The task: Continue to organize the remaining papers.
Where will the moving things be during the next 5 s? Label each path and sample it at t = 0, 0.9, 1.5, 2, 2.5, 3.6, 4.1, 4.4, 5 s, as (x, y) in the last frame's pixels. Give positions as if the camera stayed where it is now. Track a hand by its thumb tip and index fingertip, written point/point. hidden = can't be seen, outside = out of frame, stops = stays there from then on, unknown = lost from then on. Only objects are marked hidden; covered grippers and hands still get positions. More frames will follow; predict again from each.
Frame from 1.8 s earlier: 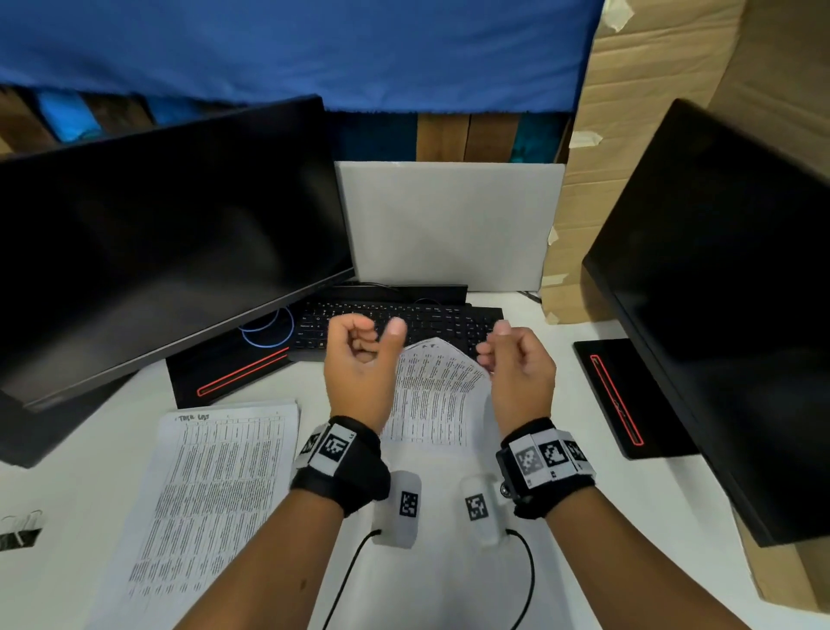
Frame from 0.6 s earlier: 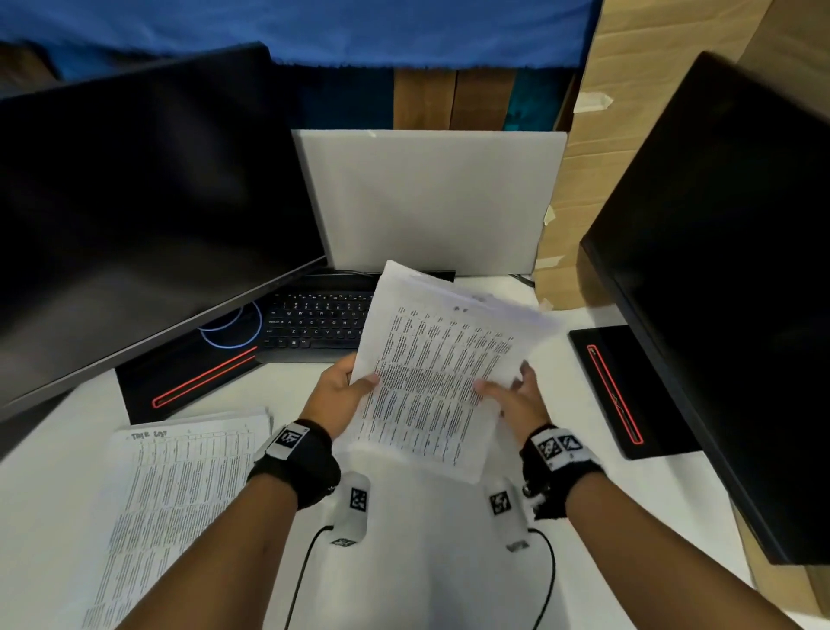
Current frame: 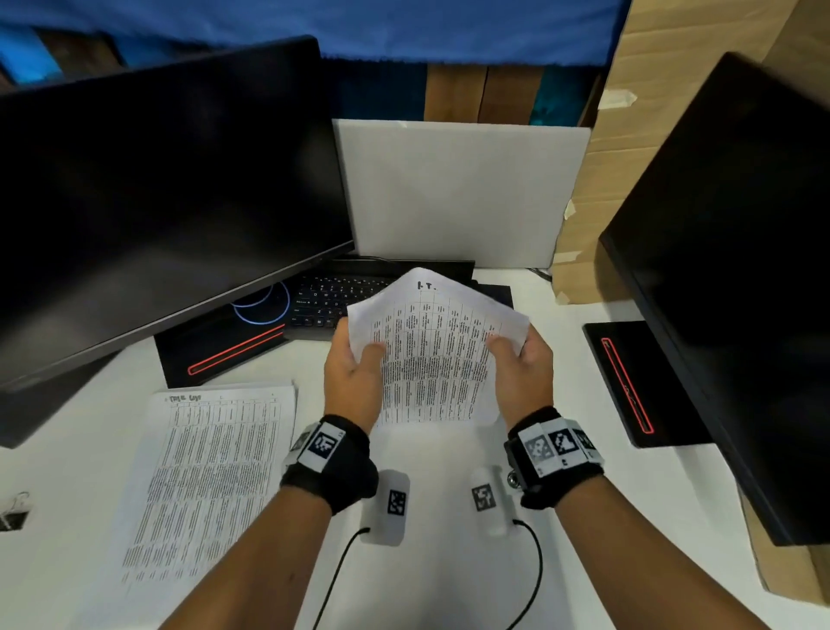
printed paper stack headed I.T.: (434, 357) (250, 473) (223, 495) (307, 454) (394, 364) (399, 363) (385, 362) stops
left hand: (377, 342)/(374, 310) (181, 440)/(178, 442) (174, 465)/(149, 456) (253, 412)/(259, 386) (339, 364)/(338, 345) (361, 335)/(345, 317) (301, 302)/(303, 345) (375, 328)/(338, 311) (332, 356)/(341, 349)
right hand: (488, 335)/(487, 313) (307, 446)/(313, 413) (277, 476)/(307, 425) (353, 405)/(388, 386) (436, 352)/(449, 336) (433, 337)/(446, 307) (464, 302)/(430, 321) (425, 307)/(427, 308) (441, 365)/(442, 356)

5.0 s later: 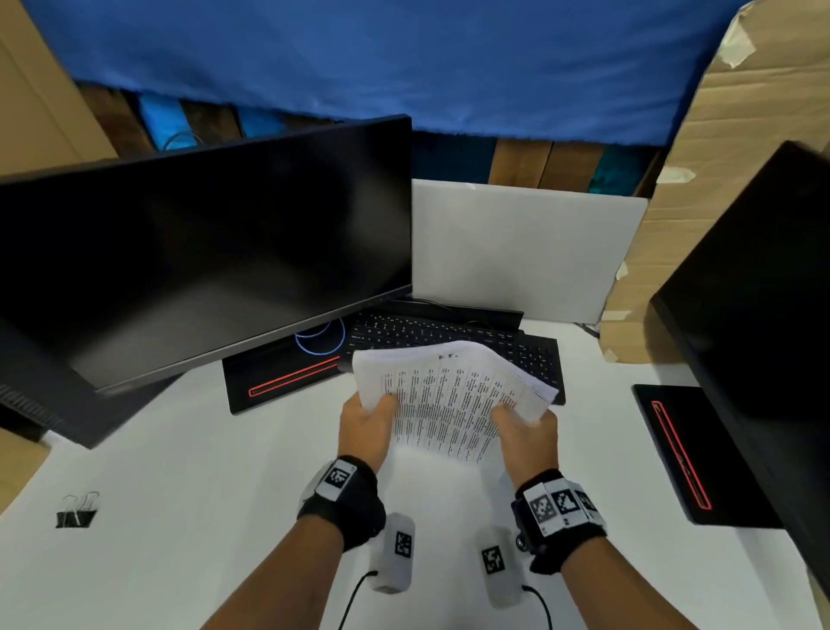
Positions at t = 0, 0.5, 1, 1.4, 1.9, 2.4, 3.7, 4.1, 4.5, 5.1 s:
printed paper stack headed I.T.: (449, 403) (336, 437) (292, 481) (295, 477) (295, 477) (299, 479) (482, 502) (489, 492) (492, 509) (492, 529)
black binder clip: (75, 517) (75, 517) (75, 517) (94, 489) (127, 485) (148, 484) (444, 376) (445, 381) (424, 415) (439, 476)
left hand: (393, 393)/(402, 386) (278, 431)/(283, 432) (45, 521)/(57, 482) (110, 492)/(116, 475) (135, 478)/(114, 497) (154, 476)/(123, 495) (438, 375)/(450, 360) (443, 356)/(460, 353) (422, 400)/(430, 406) (433, 465)/(444, 462)
right hand: (498, 412)/(502, 403) (387, 421)/(381, 424) (348, 455)/(348, 467) (346, 452)/(349, 467) (344, 450)/(349, 462) (349, 452)/(349, 462) (526, 489)/(521, 478) (535, 477)/(528, 469) (533, 493)/(526, 483) (492, 478)/(511, 435)

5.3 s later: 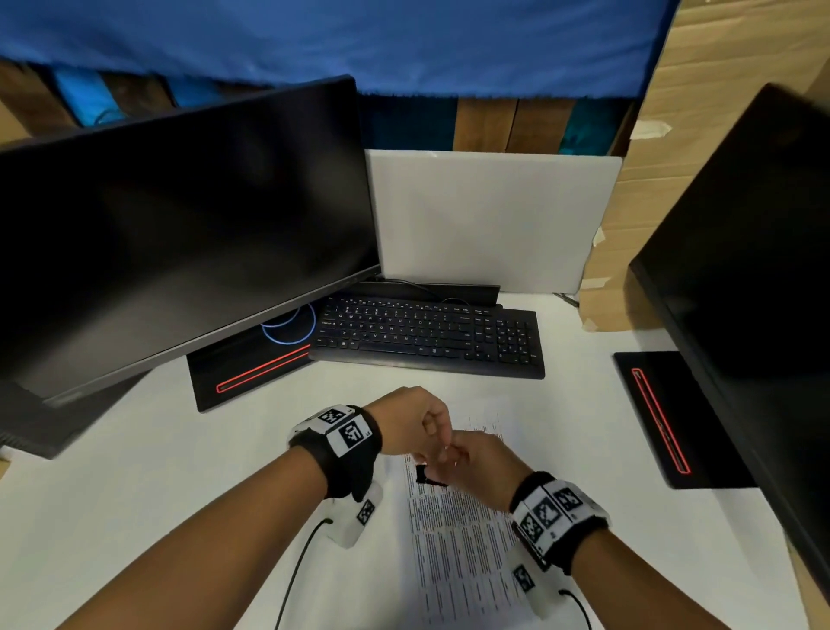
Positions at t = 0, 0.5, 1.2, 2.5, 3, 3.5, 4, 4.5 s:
printed paper stack headed I.T.: (467, 517) (467, 517) (467, 517) (466, 505) (444, 508) (440, 517) stops
black binder clip: (431, 474) (443, 457) (451, 439) (455, 408) (450, 411) (441, 417) (456, 410) (448, 415)
left hand: (437, 453)/(442, 446) (438, 440)/(441, 440) (440, 422)/(448, 409) (429, 411)/(429, 413) (424, 410)/(424, 416) (417, 416)/(420, 416) (430, 408)/(432, 412) (414, 407)/(410, 407)
right hand: (423, 471)/(424, 466) (451, 450)/(451, 456) (461, 436)/(467, 439) (460, 404)/(466, 392) (452, 413)/(452, 385) (460, 516)/(443, 486) (447, 438)/(462, 431) (501, 462)/(503, 465)

